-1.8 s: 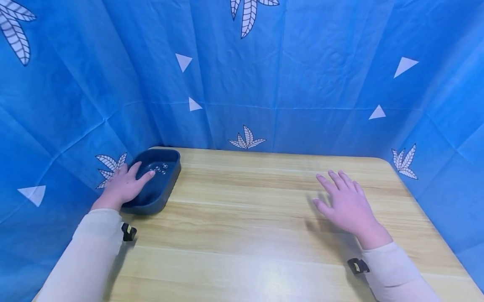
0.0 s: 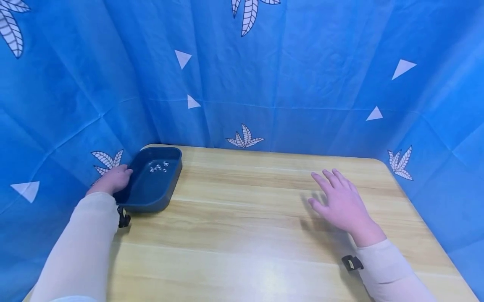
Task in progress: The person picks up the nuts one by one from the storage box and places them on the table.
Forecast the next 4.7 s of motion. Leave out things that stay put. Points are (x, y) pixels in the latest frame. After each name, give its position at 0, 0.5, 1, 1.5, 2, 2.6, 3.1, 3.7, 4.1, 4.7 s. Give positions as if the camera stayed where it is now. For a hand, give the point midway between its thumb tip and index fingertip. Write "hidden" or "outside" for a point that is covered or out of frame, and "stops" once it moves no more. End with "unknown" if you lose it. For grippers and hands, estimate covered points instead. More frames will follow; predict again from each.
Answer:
dark blue plastic storage box: (150, 179) (156, 180) (166, 180) (178, 182) (188, 184) (205, 191) (219, 197) (232, 204) (240, 209) (253, 217)
left hand: (122, 167) (130, 168) (140, 168) (153, 172) (164, 175) (182, 180) (195, 183) (207, 190) (213, 192) (227, 197)

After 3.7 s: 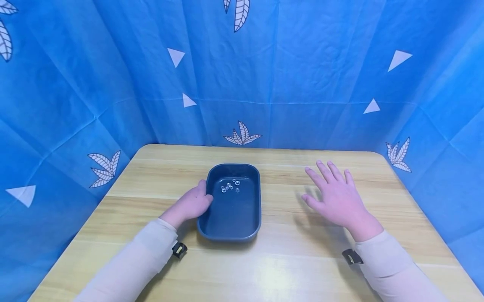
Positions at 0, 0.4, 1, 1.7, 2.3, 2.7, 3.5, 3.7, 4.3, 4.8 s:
dark blue plastic storage box: (231, 202) (239, 206) (251, 214) (257, 217) stops
left hand: (205, 189) (212, 190) (225, 195) (228, 191) (231, 180) stops

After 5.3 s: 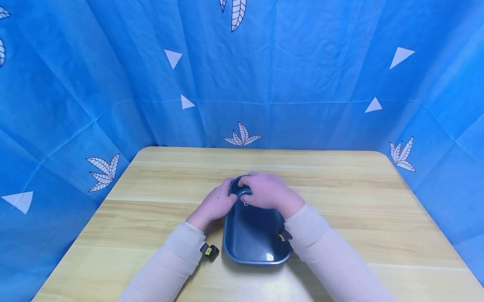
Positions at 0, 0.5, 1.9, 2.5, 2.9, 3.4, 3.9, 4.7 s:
small silver hex nut: (246, 204) hidden (248, 206) (249, 207) (249, 204) (250, 197) (264, 188) (290, 189)
right hand: (238, 192) (240, 200) (245, 209) (250, 212) (248, 208) (247, 198) (260, 190) (290, 192)

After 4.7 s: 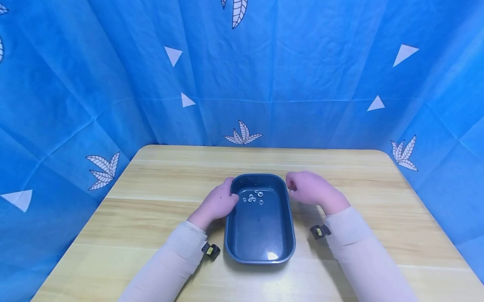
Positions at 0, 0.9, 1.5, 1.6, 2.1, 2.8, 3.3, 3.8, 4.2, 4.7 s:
right hand: (291, 191) (295, 193) (294, 193) (294, 193) (293, 188) (280, 183) (264, 184) (253, 188) (252, 193) (256, 198)

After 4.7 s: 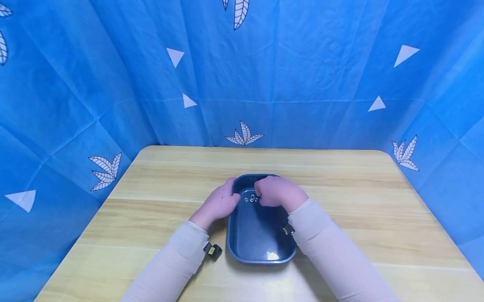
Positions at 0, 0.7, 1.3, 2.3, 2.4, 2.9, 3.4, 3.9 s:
small silver hex nut: hidden hidden hidden (259, 196) (259, 195) (264, 188) (275, 184) (289, 184)
right hand: (258, 198) (262, 200) (261, 202) (258, 201) (257, 200) (261, 192) (273, 188) (288, 188)

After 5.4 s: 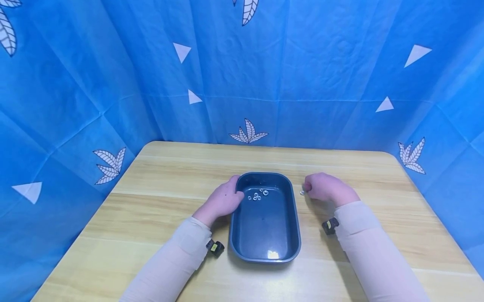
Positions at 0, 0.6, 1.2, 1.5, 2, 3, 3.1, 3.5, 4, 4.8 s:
right hand: (309, 193) (309, 193) (304, 190) (302, 188) (293, 184) (267, 183) (263, 186) (261, 193) (263, 195) (265, 196)

